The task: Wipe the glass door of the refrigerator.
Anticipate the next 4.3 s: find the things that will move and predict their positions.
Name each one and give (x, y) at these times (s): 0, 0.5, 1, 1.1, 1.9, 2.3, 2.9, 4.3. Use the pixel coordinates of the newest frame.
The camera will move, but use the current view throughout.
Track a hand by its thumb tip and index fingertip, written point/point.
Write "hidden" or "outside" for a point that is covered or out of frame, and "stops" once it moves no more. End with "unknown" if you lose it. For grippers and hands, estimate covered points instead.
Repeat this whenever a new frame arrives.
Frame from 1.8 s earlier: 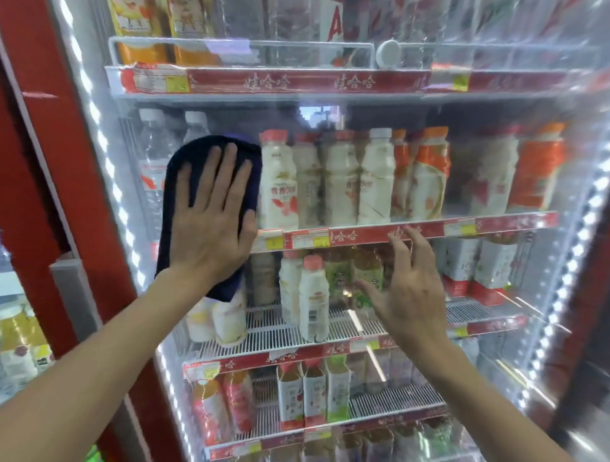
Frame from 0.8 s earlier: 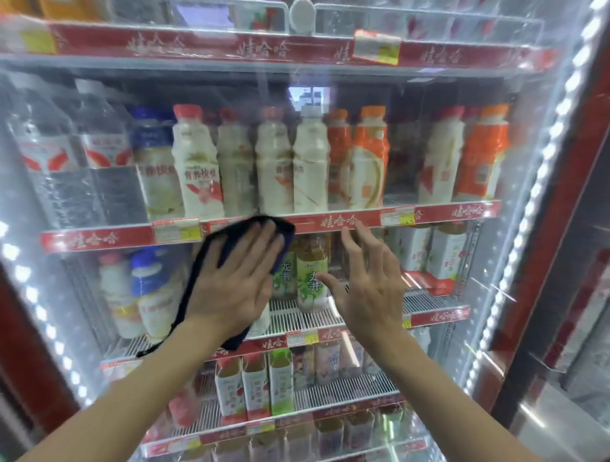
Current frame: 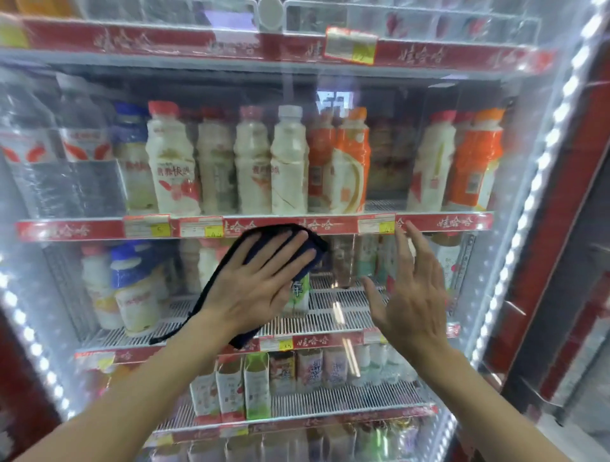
dark blue cleaning cloth: (259, 281) (307, 308) (339, 235) (349, 275) (385, 288) (428, 227) (473, 206) (522, 304)
left hand: (287, 273)/(305, 238) (334, 302)/(349, 269) (363, 226)/(371, 183) (374, 268)/(388, 232) (407, 286)/(429, 254) (450, 220)/(467, 179) (494, 200)/(521, 159) (540, 295)/(535, 263)
right hand: (365, 273)/(403, 230) (384, 275)/(412, 233) (423, 265)/(453, 226) (423, 266)/(451, 226) (476, 269)/(493, 232) (489, 278)/(523, 239) (523, 283)/(553, 244) (600, 254)/(592, 243)

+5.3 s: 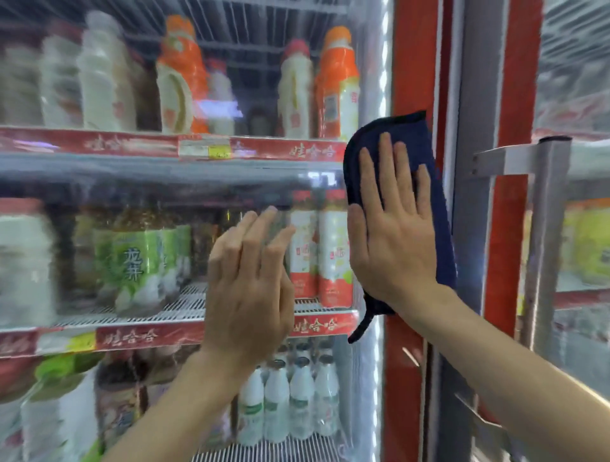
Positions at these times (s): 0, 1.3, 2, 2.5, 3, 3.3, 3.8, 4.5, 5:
dark blue cleaning cloth: (398, 214) (280, 298) (232, 269) (168, 239) (82, 294) (48, 258) outside outside outside
left hand: (272, 261)/(279, 228) (148, 294)/(160, 254) (84, 294)/(88, 261) outside/(9, 265) outside outside outside outside outside
right hand: (360, 197)/(373, 150) (230, 279)/(233, 222) (175, 249)/(181, 183) (96, 229)/(90, 158) (5, 294)/outside outside outside outside outside

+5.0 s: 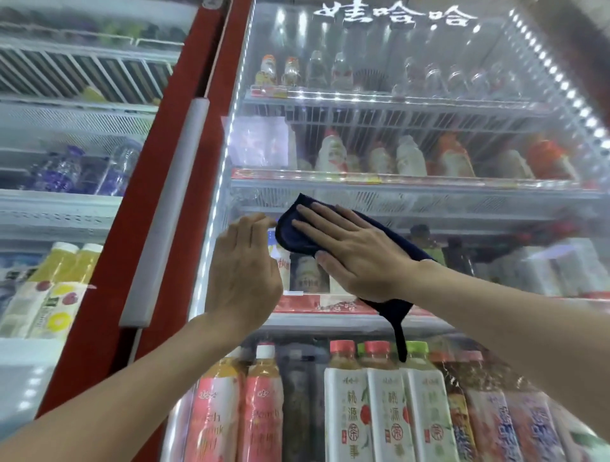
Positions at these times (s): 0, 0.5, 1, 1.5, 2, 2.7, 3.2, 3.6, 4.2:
dark blue cleaning cloth: (355, 251) (329, 273) (261, 241) (255, 215) (233, 290) (235, 289) (264, 301) (281, 298) (325, 319)
left hand: (261, 257)/(268, 229) (208, 252)/(221, 226) (165, 266)/(159, 195) (176, 248)/(163, 218) (175, 254)/(169, 224) (255, 262)/(231, 234) (292, 289)/(313, 247) (315, 280)/(315, 238) (357, 301)/(356, 260)
right hand: (320, 251)/(301, 216) (292, 270)/(278, 229) (224, 228)/(234, 191) (214, 201)/(219, 166) (186, 268)/(203, 224) (349, 295)/(339, 272) (354, 302)/(340, 274) (409, 315)/(397, 278) (457, 322)/(444, 286)

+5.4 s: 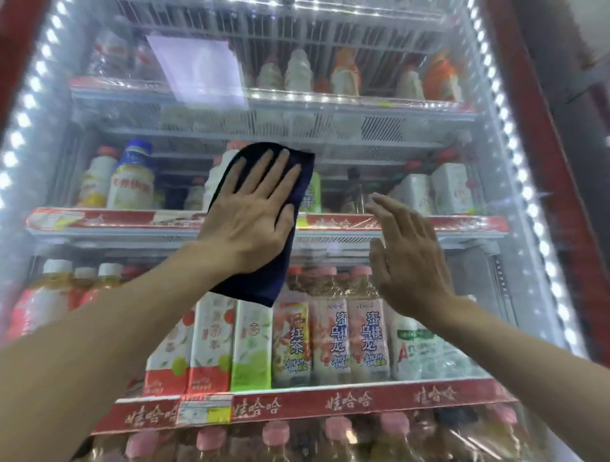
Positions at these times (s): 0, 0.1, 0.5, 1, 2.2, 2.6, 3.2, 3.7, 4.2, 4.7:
dark blue cleaning cloth: (257, 222) (261, 227) (323, 281) (357, 300) (448, 302) (443, 252) (476, 256) (514, 324) (576, 332) (595, 339)
left hand: (286, 203)/(287, 164) (292, 208)/(291, 168) (353, 268)/(366, 232) (387, 286)/(391, 244) (477, 285)/(472, 243) (478, 237)/(464, 200) (511, 241)/(499, 203) (547, 313)/(542, 271) (597, 309)/(565, 266) (587, 288)/(561, 259)
right hand: (378, 242)/(373, 210) (379, 239)/(372, 208) (433, 243)/(417, 212) (449, 236)/(435, 217) (533, 278)/(515, 242) (563, 280)/(549, 242) (585, 301)/(568, 264) outside outside outside

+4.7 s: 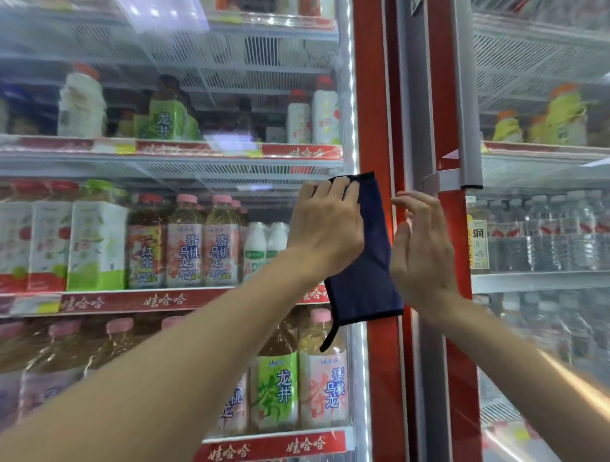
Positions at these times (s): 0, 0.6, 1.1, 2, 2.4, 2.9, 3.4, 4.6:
dark blue cleaning cloth: (357, 250) (366, 231) (335, 290) (263, 220) (225, 306) (176, 342) (134, 290) (87, 264)
left hand: (351, 206)/(350, 181) (210, 253)/(219, 225) (189, 247)/(202, 228) (127, 267)/(133, 238) (80, 268)/(92, 238) (51, 272)/(56, 236) (36, 276)/(43, 239) outside
right hand: (403, 225)/(397, 201) (328, 219)/(338, 177) (296, 290)/(280, 253) (225, 214)/(231, 173) (189, 315)/(166, 279) (139, 346)/(129, 299) (104, 284)/(114, 240) (47, 260)/(52, 214)

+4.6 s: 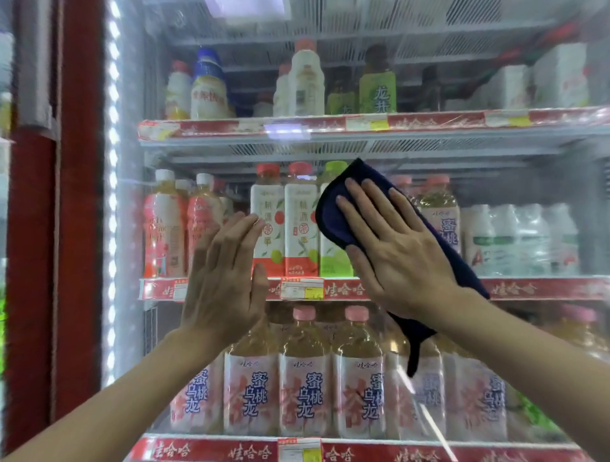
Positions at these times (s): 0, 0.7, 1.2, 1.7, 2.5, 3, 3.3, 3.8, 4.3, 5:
dark blue cleaning cloth: (398, 248) (329, 264) (273, 247) (227, 287) (149, 259) (121, 271) (95, 361) (90, 363) (99, 314) (172, 338)
left hand: (259, 259)/(256, 220) (192, 279)/(193, 240) (134, 286)/(137, 247) (91, 294)/(93, 253) (61, 298)/(57, 254) (36, 298)/(39, 258) (28, 298)/(38, 257) (94, 359)/(87, 313) (134, 293)/(136, 247) (210, 323)/(212, 277)
right hand: (351, 243)/(348, 195) (291, 258)/(293, 208) (231, 247)/(223, 201) (185, 293)/(165, 253) (114, 254)/(118, 208) (86, 263)/(91, 217) (66, 344)/(91, 296) (137, 337)/(117, 310) (252, 387)/(292, 362) (326, 404)/(365, 377)

